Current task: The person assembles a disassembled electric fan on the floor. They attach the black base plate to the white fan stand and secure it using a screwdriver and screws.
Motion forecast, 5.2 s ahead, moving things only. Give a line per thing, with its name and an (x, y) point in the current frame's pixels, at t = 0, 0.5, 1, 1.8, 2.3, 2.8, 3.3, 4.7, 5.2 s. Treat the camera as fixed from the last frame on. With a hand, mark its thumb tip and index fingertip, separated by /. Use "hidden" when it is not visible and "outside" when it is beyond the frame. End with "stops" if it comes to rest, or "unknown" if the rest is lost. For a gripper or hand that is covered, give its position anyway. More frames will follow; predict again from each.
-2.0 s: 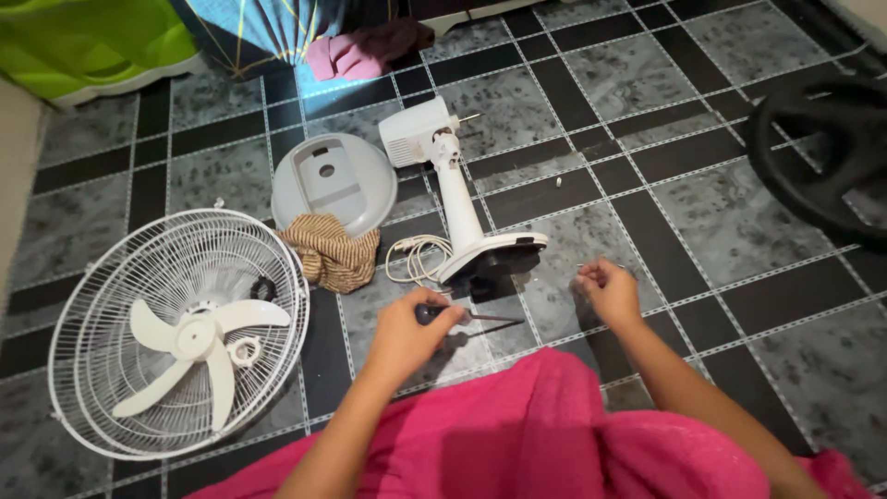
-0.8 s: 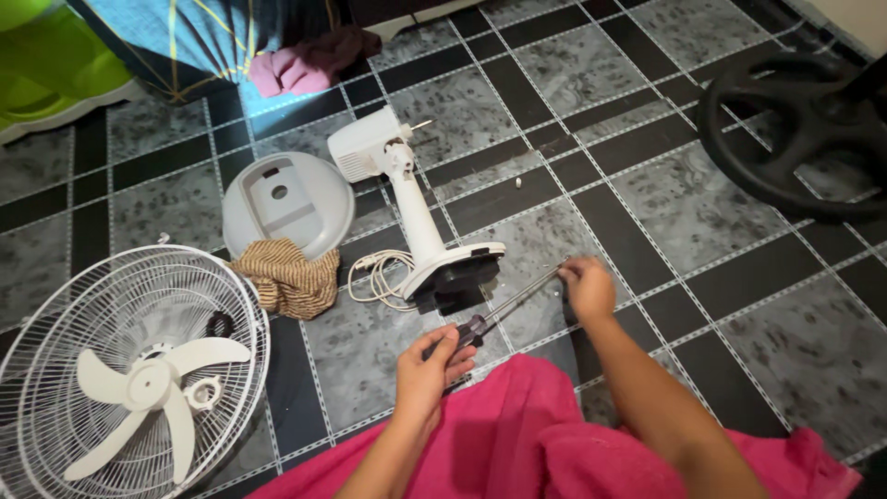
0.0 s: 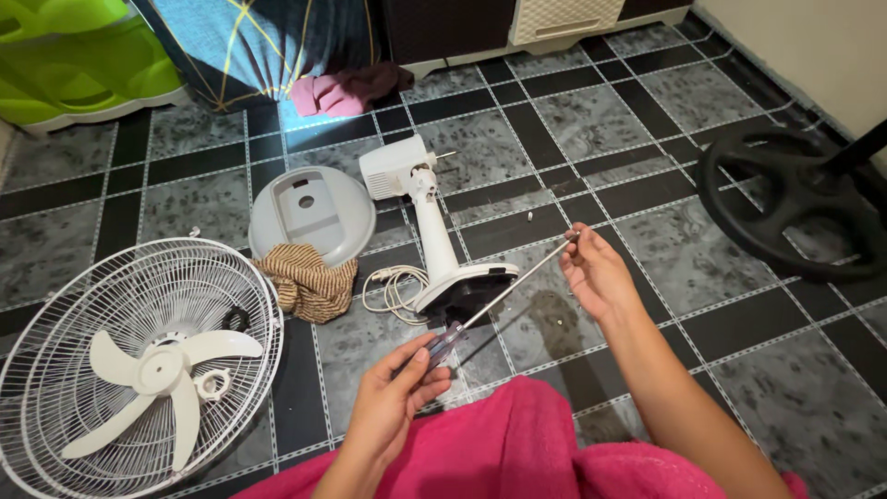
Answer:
long screwdriver with dark handle: (485, 309) (472, 323) (465, 351) (458, 402) (460, 402) (455, 356) (457, 328) stops
small metal screw: (575, 236) (563, 241) (547, 263) (481, 301) (462, 290) (448, 243) (441, 220) stops
left hand: (420, 353)/(434, 338) (405, 365)/(424, 357) (399, 391)/(420, 388) (445, 465)/(454, 447) (453, 468)/(467, 455) (452, 407)/(464, 397) (461, 373)/(468, 361) (457, 371)/(476, 363) (463, 372)/(467, 362)
right hand: (587, 231)/(576, 228) (573, 234)/(562, 235) (556, 255)/(548, 256) (496, 293)/(480, 289) (469, 285)/(456, 291) (455, 241)/(443, 244) (447, 218)/(437, 222) stops

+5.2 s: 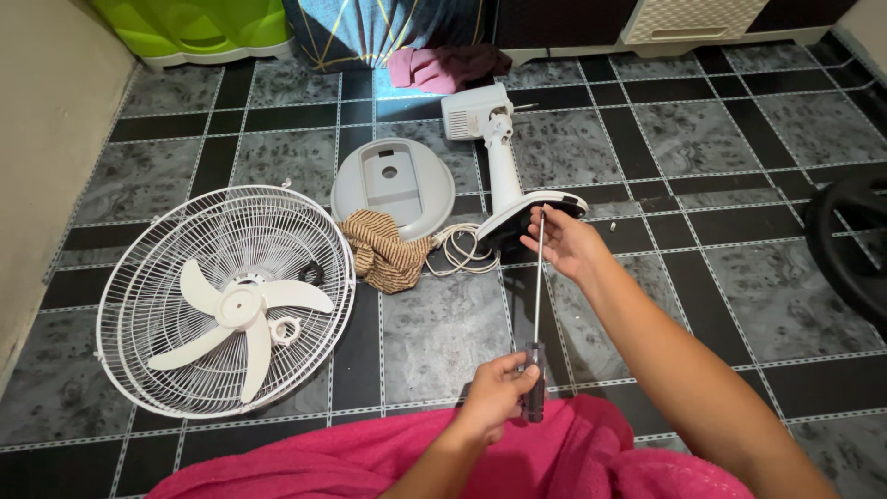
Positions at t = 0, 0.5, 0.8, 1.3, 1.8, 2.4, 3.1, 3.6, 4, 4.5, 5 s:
long screwdriver with dark handle: (536, 322) (547, 325) (550, 323) (552, 324) (550, 325) (566, 325) (564, 322) (562, 316) (566, 315) (570, 313) (598, 303)
left hand: (536, 368)/(538, 358) (545, 371)/(553, 362) (548, 369)/(558, 363) (547, 367)/(563, 365) (548, 369)/(560, 369) (568, 367)/(582, 367) (564, 360)/(579, 361) (568, 357)/(576, 356) (579, 359)/(562, 348) (539, 236)/(528, 182) (538, 217)/(539, 185)
right hand: (548, 208)/(536, 212) (548, 208)/(536, 215) (551, 207)/(538, 212) (553, 208)/(541, 211) (549, 210)/(538, 215) (549, 209)/(542, 220) (550, 206)/(543, 220) (554, 235)/(554, 240) (569, 386)/(600, 347) (590, 375)/(588, 355) (619, 356)/(637, 344)

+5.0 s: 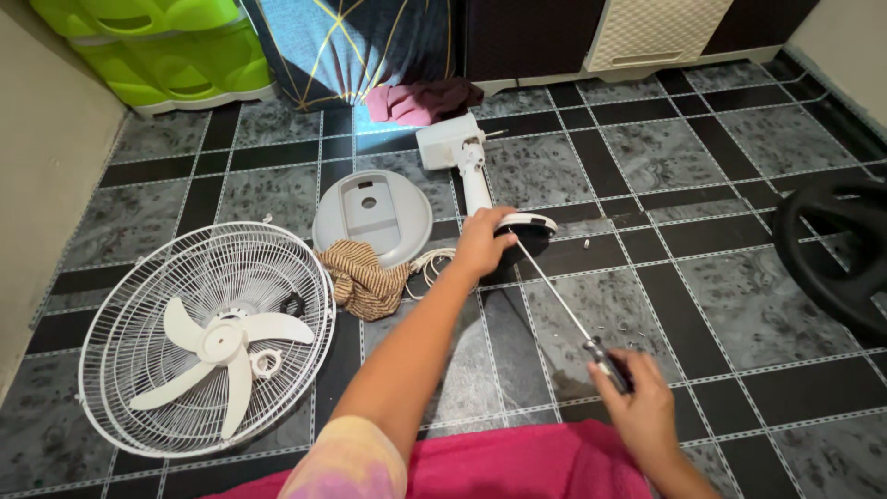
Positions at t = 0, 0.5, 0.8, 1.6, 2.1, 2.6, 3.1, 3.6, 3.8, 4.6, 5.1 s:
long screwdriver with dark handle: (572, 320) (566, 323) (559, 335) (525, 320) (465, 336) (433, 329) (428, 317) (428, 341) (427, 333) (418, 323) (410, 318)
white fan stand with motor and black base plate: (475, 191) (475, 189) (481, 192) (475, 189) (469, 201) (497, 209) (497, 203) (493, 202) (493, 196) (492, 199) (488, 201)
left hand: (512, 241)/(511, 211) (512, 243)/(513, 205) (512, 247)/(498, 224) (529, 303)/(538, 306) (472, 319)/(481, 328) (443, 314)/(450, 324) (431, 316)/(434, 312) (414, 324)/(442, 312) (408, 331)/(445, 333) (408, 363)/(395, 322) (409, 348)/(403, 342)
right hand: (596, 371)/(613, 357) (577, 372)/(599, 360) (583, 358)/(559, 375) (540, 221)/(538, 178) (513, 244)/(511, 225) (505, 257)/(507, 237) (492, 251)/(487, 220) (476, 249)/(471, 248) (480, 244)/(473, 235) (488, 238)/(479, 216) (488, 239)/(481, 217)

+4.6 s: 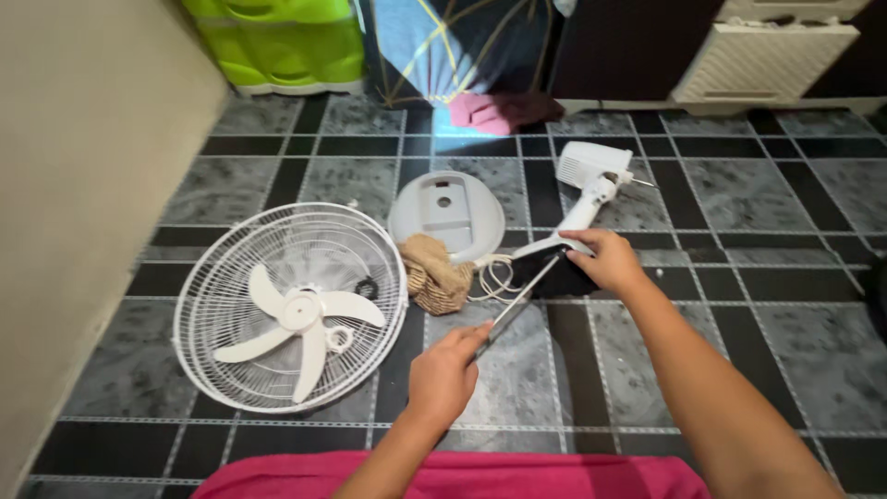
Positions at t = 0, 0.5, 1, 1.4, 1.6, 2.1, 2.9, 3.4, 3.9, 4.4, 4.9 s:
long screwdriver with dark handle: (498, 328) (487, 323) (506, 321) (507, 325) (495, 323) (498, 320) (504, 321) (519, 326) (521, 331) (527, 341) (525, 320)
left hand: (484, 366)/(474, 324) (484, 352)/(475, 345) (488, 349)/(492, 356) (478, 335)/(493, 336) (486, 352)/(484, 334) (487, 359)/(490, 318) (474, 337)/(487, 330) (495, 347)/(505, 331) (500, 346)/(497, 331) (515, 362)/(508, 339) (504, 349)/(501, 333)

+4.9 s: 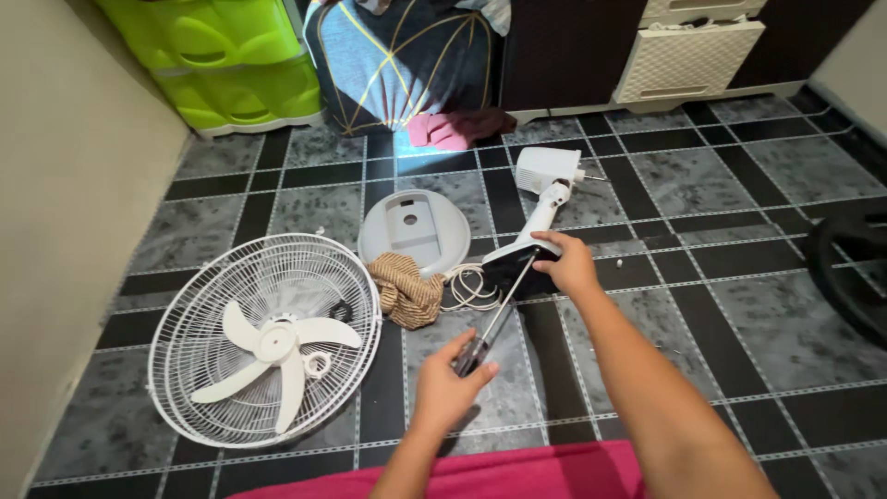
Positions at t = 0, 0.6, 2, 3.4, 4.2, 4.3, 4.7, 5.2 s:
long screwdriver with dark handle: (493, 323) (494, 335) (480, 331) (502, 332) (472, 335) (472, 330) (524, 334) (598, 362)
white fan stand with motor and black base plate: (539, 219) (540, 216) (544, 218) (541, 219) (541, 229) (545, 232) (548, 237) (544, 240)
left hand: (476, 353)/(473, 338) (482, 363)/(481, 337) (473, 354)/(466, 329) (494, 357)/(492, 329) (477, 371)/(472, 330) (482, 366)/(470, 330) (533, 371)/(523, 333) (587, 405)/(591, 365)
right hand: (537, 269)/(536, 233) (533, 268)/(534, 233) (536, 269)/(535, 235) (539, 270)/(540, 234) (577, 287)/(584, 258) (589, 301)/(598, 273) (601, 317)/(611, 298) (697, 356)/(699, 352)

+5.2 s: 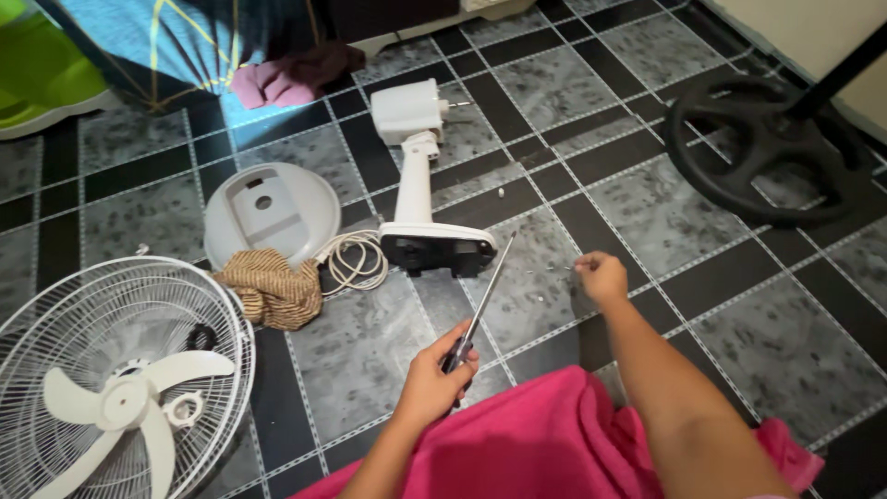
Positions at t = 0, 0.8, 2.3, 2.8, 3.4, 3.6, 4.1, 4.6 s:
long screwdriver with dark handle: (475, 319) (489, 328) (377, 368) (346, 372) (348, 361) stops
small metal screw: (572, 268) (546, 243) (423, 237) (390, 252) (394, 255) stops
left hand: (473, 367)/(470, 322) (480, 382)/(479, 334) (372, 426)/(373, 366) (348, 408)/(347, 363) stops
right hand: (576, 266)/(577, 262) (549, 246)/(546, 241) (430, 224)/(421, 205) (397, 251)/(395, 250) (399, 252)/(395, 252) (396, 252)/(394, 250) (402, 251)/(402, 251) (402, 250)/(402, 248)

